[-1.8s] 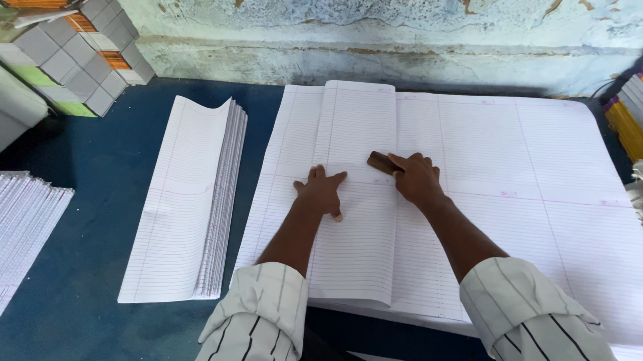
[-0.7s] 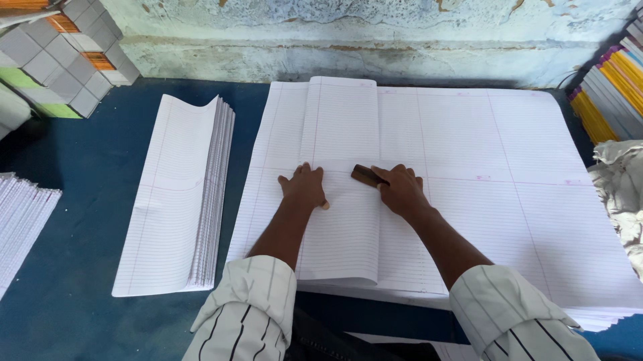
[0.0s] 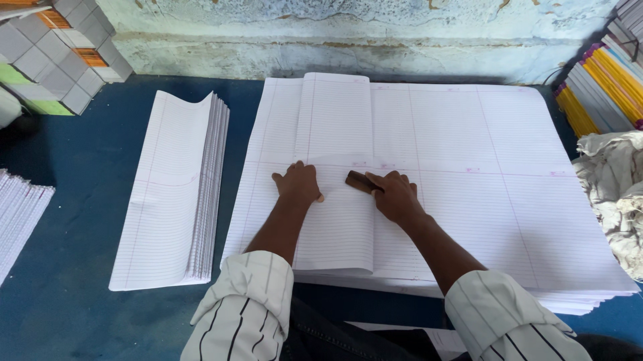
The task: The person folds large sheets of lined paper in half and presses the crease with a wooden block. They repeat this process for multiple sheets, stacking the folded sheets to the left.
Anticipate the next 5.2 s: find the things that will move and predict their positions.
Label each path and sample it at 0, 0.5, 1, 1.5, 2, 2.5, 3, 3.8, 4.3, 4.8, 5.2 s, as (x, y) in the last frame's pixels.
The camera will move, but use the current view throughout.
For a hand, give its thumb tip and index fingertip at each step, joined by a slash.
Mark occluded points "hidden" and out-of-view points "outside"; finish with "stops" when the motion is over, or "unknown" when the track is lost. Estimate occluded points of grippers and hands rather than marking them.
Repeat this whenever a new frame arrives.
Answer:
brown wooden block: (363, 183) (363, 196) (361, 212) (362, 239) (364, 263) (367, 273) (369, 271) (473, 206) (608, 208) outside outside
left hand: (321, 202)/(310, 180) (320, 200)/(310, 186) (317, 195)/(310, 187) (321, 196)/(310, 189) (321, 195)/(309, 179) (318, 193)/(308, 176) (317, 193)/(307, 176) (318, 193)/(306, 175) (315, 194)/(304, 175) (316, 200)/(310, 178) (333, 214)/(325, 205)
right hand: (376, 192)/(368, 175) (377, 204)/(367, 186) (376, 217)/(365, 198) (378, 241)/(367, 221) (379, 262)/(366, 241) (380, 268)/(366, 248) (380, 271)/(367, 248) (468, 203)/(468, 188) (589, 201)/(591, 187) outside outside

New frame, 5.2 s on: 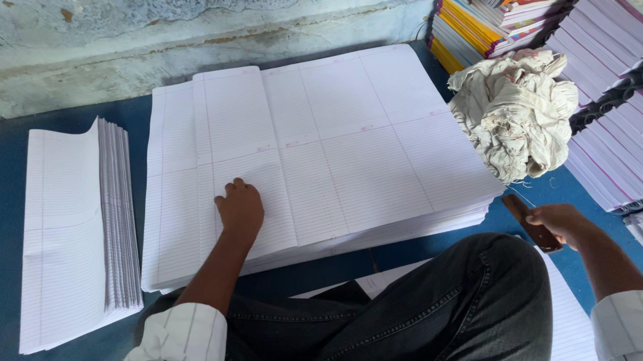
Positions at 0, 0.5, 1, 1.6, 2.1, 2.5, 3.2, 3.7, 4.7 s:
brown wooden block: (530, 223) (528, 235) (519, 236) stops
folded bundle of lined paper: (239, 158) (240, 158) (239, 159) (237, 159) (236, 162) (236, 164) (244, 149) (273, 135) (252, 158)
left hand: (252, 205)/(244, 199) (296, 201)/(266, 192) (289, 200)/(268, 192) (285, 190)/(269, 180) (276, 185)/(265, 163) (279, 182)/(272, 179) (263, 147)/(261, 150) (254, 117)/(255, 127) (218, 172)/(220, 171)
right hand: (528, 219)/(528, 215) (522, 230)/(522, 227) (532, 223)/(533, 231) (497, 153)/(496, 155) (402, 149)/(404, 151) (353, 169)/(356, 172) (306, 180)/(308, 179) (292, 156)/(292, 177) (279, 183)/(294, 184)

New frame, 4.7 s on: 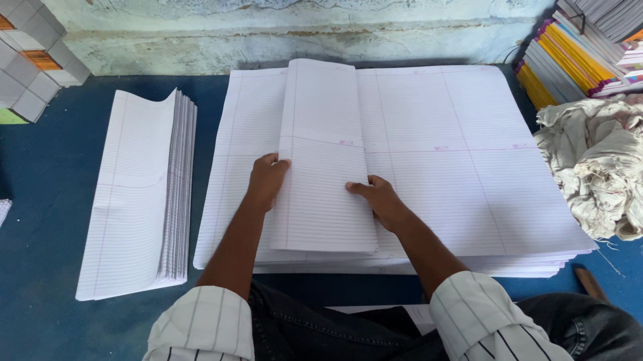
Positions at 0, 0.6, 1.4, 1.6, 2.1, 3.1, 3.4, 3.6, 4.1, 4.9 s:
folded bundle of lined paper: (323, 152) (328, 159) (311, 151) (292, 145) (226, 142) (123, 181) (120, 189) (126, 194) (132, 196) (143, 196)
left hand: (288, 161)/(288, 159) (305, 182)/(287, 179) (279, 168)/(270, 163) (258, 159)/(247, 151) (190, 163)/(179, 157) (84, 210)/(77, 205) (81, 217)/(76, 213) (87, 221)/(80, 216) (93, 219)/(88, 214) (117, 234)/(86, 222)
right hand: (348, 184)/(357, 186) (348, 191)/(362, 185) (343, 174)/(345, 182) (323, 168)/(324, 175) (251, 163)/(254, 170) (131, 232)/(152, 198) (133, 239)/(154, 204) (141, 241)/(160, 210) (146, 243)/(164, 217) (150, 253)/(183, 214)

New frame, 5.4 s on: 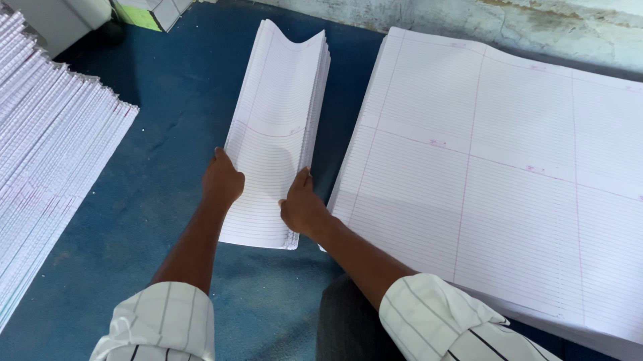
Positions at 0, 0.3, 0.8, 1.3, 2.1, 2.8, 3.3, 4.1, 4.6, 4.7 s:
left hand: (234, 174)/(213, 148) (231, 173)/(213, 149) (235, 172)/(214, 149) (268, 161)/(260, 128) (421, 197)/(422, 182) (466, 229)/(455, 213) (515, 253)/(506, 230) (587, 285)/(576, 253) (613, 295)/(602, 266) (616, 298)/(605, 269)
right hand: (282, 200)/(311, 169) (285, 193)/(310, 167) (288, 192)/(310, 167) (320, 151)/(324, 155) (452, 200)/(459, 206) (523, 255)/(530, 230) (574, 277)/(579, 245) outside outside outside

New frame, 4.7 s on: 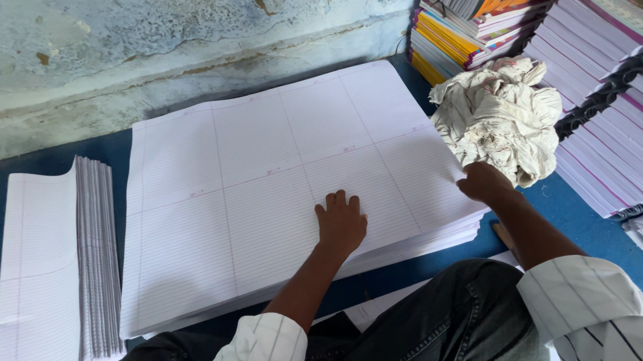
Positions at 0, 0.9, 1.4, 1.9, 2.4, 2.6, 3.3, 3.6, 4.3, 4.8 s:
left hand: (363, 218)/(352, 202) (388, 217)/(375, 201) (390, 216)/(377, 200) (390, 216)/(378, 199) (391, 216)/(378, 200) (395, 216)/(388, 210) (414, 218)/(404, 208) (414, 217)/(404, 206) (429, 192)/(415, 183) (402, 164)/(404, 173)
right hand: (458, 184)/(465, 173) (470, 189)/(477, 184) (470, 184)/(472, 182) (468, 198)/(477, 196) (469, 191)/(481, 181) (473, 193)/(473, 191) (471, 201)/(474, 185) (472, 202)/(475, 187) (478, 200)/(485, 216) (460, 211)/(469, 220)

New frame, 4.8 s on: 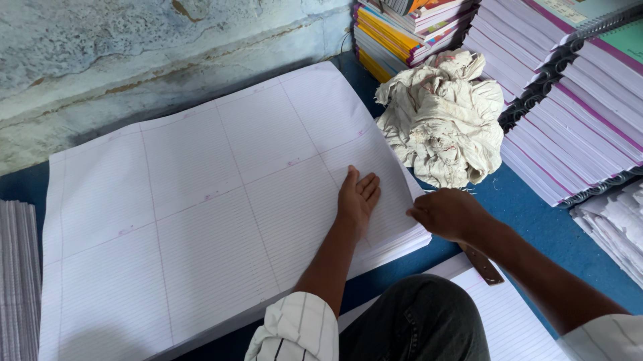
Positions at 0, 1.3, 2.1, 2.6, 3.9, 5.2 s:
left hand: (349, 168)/(357, 175) (318, 139)/(337, 145) (365, 137)/(341, 142) (363, 140)/(349, 139) (371, 143)/(357, 140) (369, 141)/(361, 141)
right hand: (410, 212)/(421, 220) (425, 227)/(421, 224) stops

